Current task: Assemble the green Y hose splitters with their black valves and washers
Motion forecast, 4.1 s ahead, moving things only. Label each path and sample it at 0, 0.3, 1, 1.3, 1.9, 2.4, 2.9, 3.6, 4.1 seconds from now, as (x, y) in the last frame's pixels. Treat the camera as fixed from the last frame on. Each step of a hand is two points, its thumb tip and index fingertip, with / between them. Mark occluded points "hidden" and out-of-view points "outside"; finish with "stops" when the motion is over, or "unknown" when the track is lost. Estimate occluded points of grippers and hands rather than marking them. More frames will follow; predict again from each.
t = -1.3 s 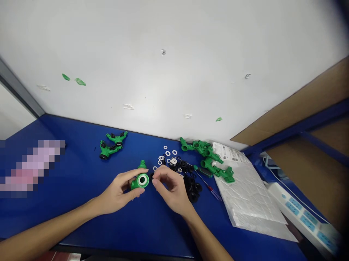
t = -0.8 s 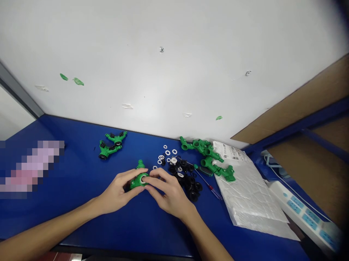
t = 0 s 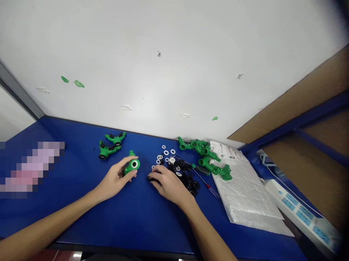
green Y hose splitter: (132, 165) (137, 172) (136, 180) (136, 180) (136, 184) stops
black threaded adapter ring: (151, 178) (153, 170) (145, 176) (144, 176) (145, 183) (144, 182) (146, 180) stops
left hand: (136, 170)/(138, 158) (141, 177)/(143, 165) (145, 185)/(150, 168) (143, 185)/(148, 172) (145, 190)/(151, 182) (144, 189)/(150, 178) stops
right hand: (153, 180)/(147, 177) (149, 174)/(147, 167) (147, 180)/(142, 182) (144, 183)/(144, 182) (144, 189)/(139, 180) (143, 189)/(138, 183) (146, 180)/(148, 179) (143, 188)/(140, 176) (145, 182)/(145, 181)

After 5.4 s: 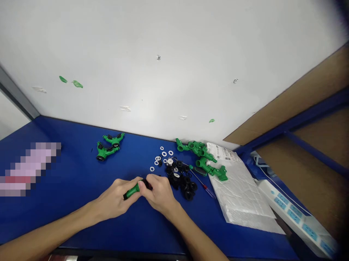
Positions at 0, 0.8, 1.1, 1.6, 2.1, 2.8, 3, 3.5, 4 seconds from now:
green Y hose splitter: (133, 190) (134, 183) (133, 184) (135, 188) (136, 188) (135, 186) (134, 180) (137, 176) (136, 177)
white washer: (152, 169) (146, 176) (142, 180) (143, 185) (144, 188) (143, 185) (144, 184) (146, 182) hidden
left hand: (141, 192)/(145, 190) (141, 185)/(146, 178) (140, 186)/(146, 177) (139, 191)/(149, 178) (138, 193)/(149, 179) (139, 192)/(149, 177) (139, 184)/(144, 171) (138, 185)/(142, 178) (139, 185)/(143, 179)
right hand: (142, 179)/(148, 189) (148, 173)/(144, 178) (142, 176)/(141, 177) (140, 186)/(145, 180) (141, 190)/(147, 182) (141, 183)/(147, 181) (143, 177)/(142, 174) (143, 182)/(141, 178) (145, 181)/(141, 178)

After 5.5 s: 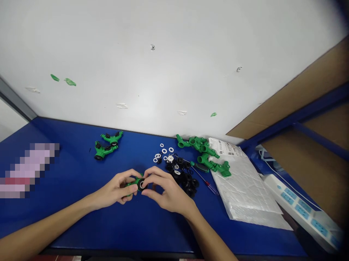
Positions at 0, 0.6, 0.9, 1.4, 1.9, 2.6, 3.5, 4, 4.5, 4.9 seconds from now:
green Y hose splitter: (133, 186) (132, 202) (132, 199) (132, 195) (131, 183) (132, 183) (135, 189) (136, 186) stops
black threaded adapter ring: (141, 185) (140, 207) (140, 201) (141, 197) (141, 185) (141, 185) (140, 184) (142, 184) (141, 185) (142, 187)
white washer: (142, 185) (141, 209) (142, 202) (142, 198) (142, 185) (142, 185) (141, 184) (143, 184) (142, 185) (143, 187)
left hand: (140, 185)/(142, 183) (140, 202)/(141, 205) (141, 194)/(140, 200) (142, 188)/(140, 193) (138, 181)/(139, 181) (137, 181)/(139, 181) (136, 181)/(142, 180) (136, 183)/(141, 179) stops
right hand: (144, 191)/(143, 189) (139, 213)/(134, 204) (140, 204)/(135, 196) (140, 201)/(136, 193) (140, 186)/(132, 180) (139, 185)/(130, 178) (138, 181)/(137, 179) (142, 184)/(138, 179) (139, 184)/(144, 183) (141, 186)/(143, 183)

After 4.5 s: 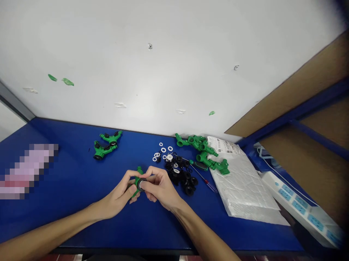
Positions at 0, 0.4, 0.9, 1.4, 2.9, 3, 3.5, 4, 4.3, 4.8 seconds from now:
green Y hose splitter: (136, 184) (137, 184) (137, 185) (129, 171) (143, 177) (142, 177) (135, 174) (135, 184) (135, 185) (136, 189)
black threaded adapter ring: (140, 184) (142, 186) (141, 190) (125, 159) (131, 174) (131, 175) hidden hidden hidden hidden
thin black O-ring: hidden hidden hidden hidden hidden hidden hidden (149, 161) (140, 166) (141, 167)
left hand: (136, 183)/(141, 180) (136, 183)/(140, 181) (135, 186)/(142, 186) (129, 162)/(136, 165) (140, 180)/(131, 183) (139, 180)/(129, 181) (137, 178)/(137, 174) (139, 179)/(142, 173) (139, 180)/(143, 172) (139, 182)/(146, 175)
right hand: (138, 183)/(143, 182) (140, 185)/(142, 182) (139, 191)/(143, 186) (173, 153)/(170, 157) (149, 166)/(149, 171) (149, 167)/(149, 172) (162, 152)/(158, 151) (148, 157)/(149, 159) (140, 165)/(141, 167) (141, 164)/(141, 170)

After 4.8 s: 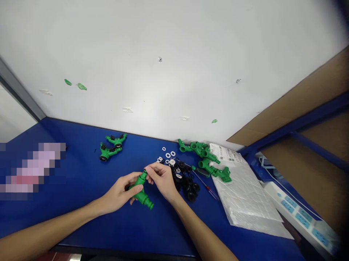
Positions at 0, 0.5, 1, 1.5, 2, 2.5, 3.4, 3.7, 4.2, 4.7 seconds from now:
green Y hose splitter: (140, 191) (139, 195) (140, 193) (140, 189) (136, 184) (136, 183) (135, 184) (133, 183) stops
thin black O-ring: (145, 170) (146, 174) (143, 173) (141, 170) (135, 166) hidden hidden hidden (132, 163) (133, 164)
thin black O-ring: hidden hidden hidden hidden (154, 180) (150, 178) (147, 180) (146, 181) (148, 178) (150, 183)
left hand: (143, 185)/(149, 179) (141, 186)/(150, 179) (143, 186)/(145, 183) (142, 182)/(143, 174) (139, 175)/(139, 161) (143, 182)/(142, 178) (140, 179)/(139, 178) (141, 179)/(139, 178) (139, 179)/(135, 177) (141, 184)/(136, 180)
right hand: (145, 167)/(145, 173) (146, 175)/(143, 180) (149, 173)/(145, 173) (194, 178)/(189, 177) (154, 179)/(150, 179) (151, 177)/(145, 174) (150, 186)/(146, 179) (151, 186)/(144, 181) (149, 185)/(147, 185) (149, 187)/(145, 182)

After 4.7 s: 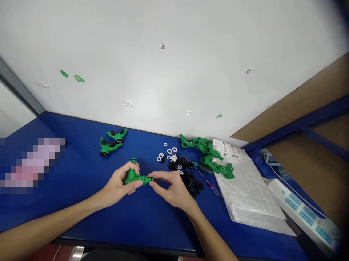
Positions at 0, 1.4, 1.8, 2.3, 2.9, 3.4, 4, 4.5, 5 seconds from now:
green Y hose splitter: (135, 177) (146, 178) (132, 189) (133, 177) (133, 173) (132, 179) (132, 179) (136, 176) (139, 174)
black threaded adapter ring: hidden (147, 191) (142, 198) (141, 190) (141, 182) hidden hidden (142, 184) (146, 181)
thin black O-ring: (134, 160) (133, 168) (118, 187) (117, 177) (118, 173) (123, 180) hidden hidden hidden
thin black O-ring: (151, 179) (158, 167) (150, 164) (141, 162) (138, 158) (138, 164) (138, 163) (137, 160) (140, 160)
small black valve handle: (165, 174) (165, 174) (165, 174) (165, 174) (165, 175) (134, 180) (133, 181) (130, 178) hidden
left hand: (141, 180)/(137, 176) (142, 175)/(143, 165) (134, 163)/(147, 168) (129, 157)/(144, 163) (132, 158)/(142, 160) (136, 164)/(144, 167) (138, 169)/(142, 167) (137, 174)/(139, 159) (140, 178)/(140, 160)
right hand: (149, 183)/(146, 178) (160, 167)/(159, 170) (140, 182)/(137, 180) (135, 191)/(135, 178) (155, 174)/(150, 170) (135, 182)/(130, 176) (135, 184)/(126, 180) (166, 170)/(168, 171) (167, 168)/(166, 171)

